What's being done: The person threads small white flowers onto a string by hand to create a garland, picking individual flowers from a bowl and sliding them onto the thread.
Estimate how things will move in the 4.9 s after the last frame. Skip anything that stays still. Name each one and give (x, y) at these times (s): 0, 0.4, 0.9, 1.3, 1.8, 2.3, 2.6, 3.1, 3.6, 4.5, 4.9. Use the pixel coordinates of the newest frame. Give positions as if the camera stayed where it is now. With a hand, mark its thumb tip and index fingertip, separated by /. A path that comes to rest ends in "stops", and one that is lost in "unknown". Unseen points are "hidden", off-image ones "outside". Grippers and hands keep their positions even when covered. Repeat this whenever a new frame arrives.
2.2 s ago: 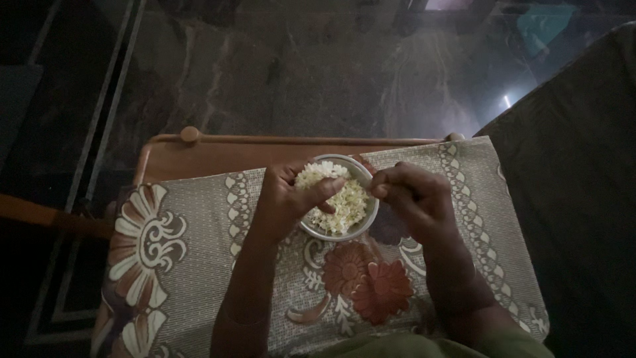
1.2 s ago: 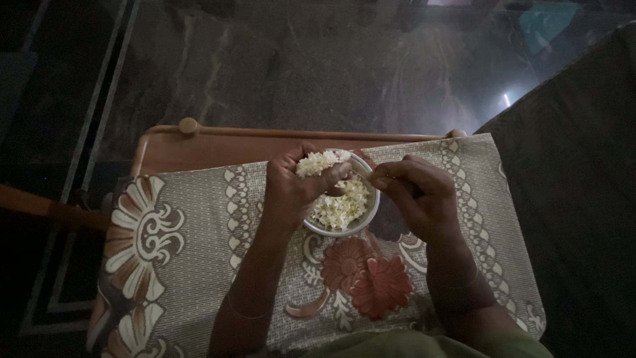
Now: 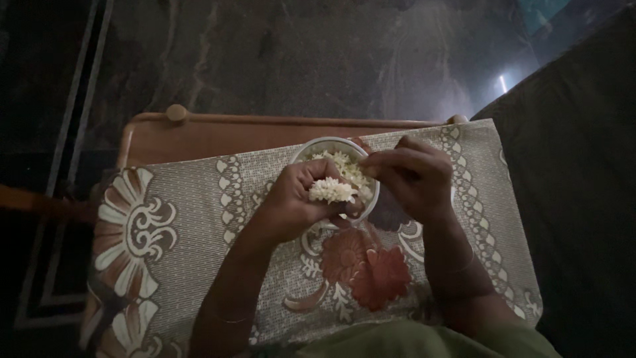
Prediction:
white flower garland: (331, 191) (331, 189) (311, 159) (308, 170) (312, 180) (314, 178) (312, 178) (311, 177) (306, 180) (299, 182) (300, 176)
left hand: (352, 204)/(349, 191) (353, 201)/(346, 187) (333, 159)/(324, 146) (319, 167)/(314, 151) (326, 184)/(315, 158) (336, 184)/(317, 161) (331, 186)/(312, 161) (326, 190)/(309, 156) (318, 192)/(303, 157) (314, 189)/(297, 159) (313, 182)/(295, 155)
right hand: (368, 169)/(370, 159) (358, 179)/(357, 168) (353, 184)/(350, 173) (355, 176)/(353, 167) (363, 165)/(362, 158) (367, 186)/(365, 179) (374, 180)/(372, 174) (367, 163)/(365, 159) (362, 165)/(359, 162) (409, 117)/(399, 118) (379, 136)/(363, 112)

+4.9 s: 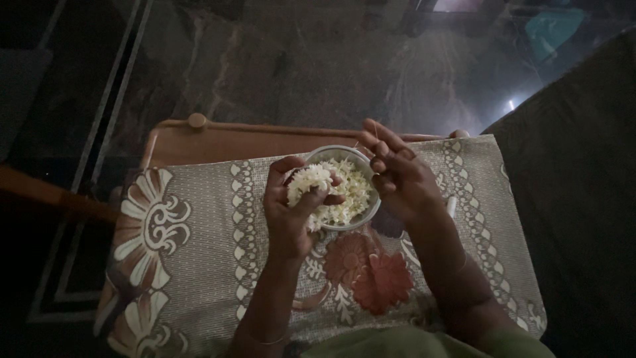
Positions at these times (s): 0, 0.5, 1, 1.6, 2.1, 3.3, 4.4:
white flower garland: (309, 182) (305, 186) (299, 183) (303, 186) (300, 184) (301, 185) (290, 183)
left hand: (321, 189)/(305, 163) (315, 196)/(305, 174) (314, 184)/(291, 166) (319, 188)/(296, 166) (317, 187)/(297, 164) (320, 192)/(302, 164) (302, 182)/(261, 152)
right hand: (385, 148)/(370, 126) (351, 197)/(331, 181) (354, 212)/(326, 199) (353, 221)/(324, 202) (359, 214)/(333, 205) (338, 191)/(320, 180) (332, 176)/(307, 164)

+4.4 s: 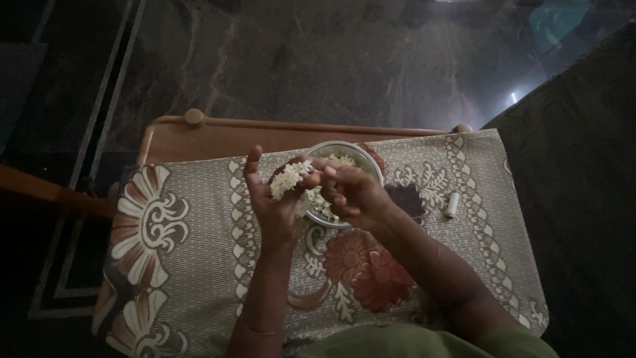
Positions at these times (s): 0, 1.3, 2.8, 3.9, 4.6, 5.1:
white flower garland: (290, 178) (304, 182) (300, 180) (449, 89) (311, 282) (275, 178)
steel bowl of white flowers: (340, 184) (340, 184) (340, 184) (340, 184) (340, 184) (352, 174)
left hand: (302, 177)/(260, 148) (316, 181)/(295, 145) (320, 184)/(314, 165) (544, 57)/outside (327, 307)/(330, 263) (294, 191)/(286, 168)
right hand: (332, 172)/(307, 159) (461, 133)/(461, 134) (458, 120)/(447, 117) (319, 241)/(316, 235) (456, 155)/(452, 175) (376, 163)/(372, 138)

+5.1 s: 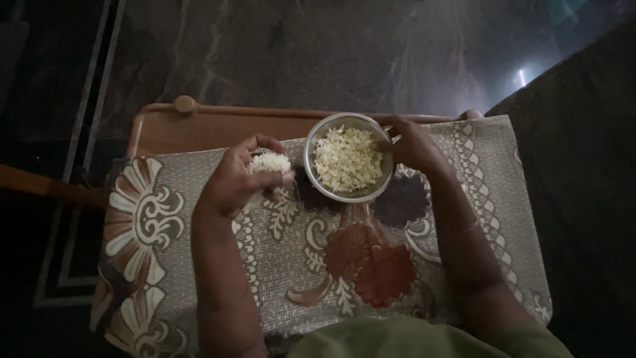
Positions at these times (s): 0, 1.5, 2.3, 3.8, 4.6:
small white flower: hidden (307, 175) (292, 173) (288, 162) hidden
left hand: (288, 178)/(280, 153) (284, 170)/(270, 156) (285, 176)/(274, 159) (272, 165)/(264, 147) (274, 170)/(264, 152)
right hand: (374, 147)/(370, 121) (314, 174)/(314, 172) (299, 170)/(299, 168) (297, 155)/(291, 151) (284, 164)/(294, 140)

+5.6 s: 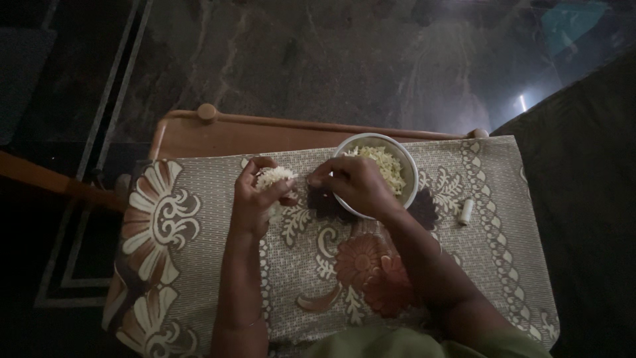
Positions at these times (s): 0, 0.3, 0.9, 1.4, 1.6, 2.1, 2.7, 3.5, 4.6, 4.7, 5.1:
white flower garland: (273, 179) (278, 180) (312, 209) (294, 187) (296, 186) (296, 184) (291, 182) (292, 179) (291, 185) (297, 187) (309, 194)
small white flower: hidden hidden hidden hidden hidden (353, 157) (318, 170) (310, 174) hidden hidden hidden
left hand: (289, 182)/(276, 164) (292, 181)/(280, 164) (320, 221)/(326, 192) (305, 191)/(297, 170) (307, 191)/(298, 170) (310, 185)/(295, 166) (304, 178)/(287, 161) (304, 181)/(288, 162) (303, 191)/(287, 169) (310, 195)/(296, 172) (322, 204)/(310, 180)
right hand: (317, 178)/(313, 177) (382, 167)/(377, 163) (454, 160)/(457, 145) (378, 159)/(377, 160) (380, 161)/(380, 158) (366, 166)/(362, 159) (333, 179)/(329, 171) (323, 191)/(316, 181) (335, 186)/(332, 187) (342, 187)/(338, 185) (387, 166)/(385, 170)

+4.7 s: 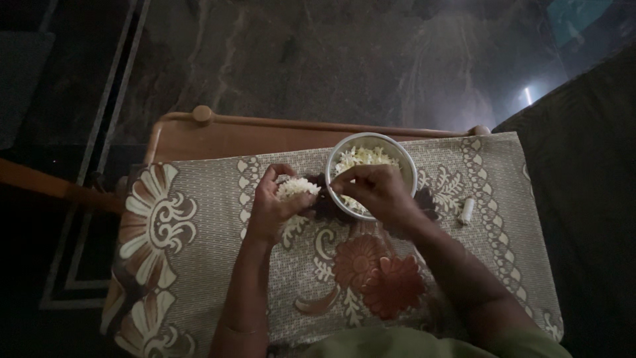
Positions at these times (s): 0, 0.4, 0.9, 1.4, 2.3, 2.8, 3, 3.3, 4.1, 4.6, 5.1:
white flower garland: (296, 188) (308, 195) (308, 196) (304, 190) (303, 193) (317, 205) (318, 204) (317, 201) (302, 190) stops
small white flower: hidden hidden hidden (383, 164) (327, 211) (337, 216) (337, 212) (335, 204) hidden hidden hidden
left hand: (309, 195)/(295, 173) (321, 205)/(310, 180) (320, 202)/(311, 180) (316, 195)/(305, 177) (315, 199)/(304, 178) (335, 213)/(323, 190) (335, 214)/(324, 191) (333, 207)/(321, 186) (314, 191)/(301, 173) (314, 194)/(302, 174) (317, 193)/(307, 173)
right hand: (342, 187)/(337, 185) (387, 166)/(385, 169) (379, 165)/(378, 162) (373, 168)/(374, 165) (340, 217)/(337, 212) (344, 220)/(346, 216) (342, 217)/(346, 213) (341, 211)/(347, 206) (343, 197)/(344, 185) (329, 206)/(331, 196) (333, 205)/(329, 195)

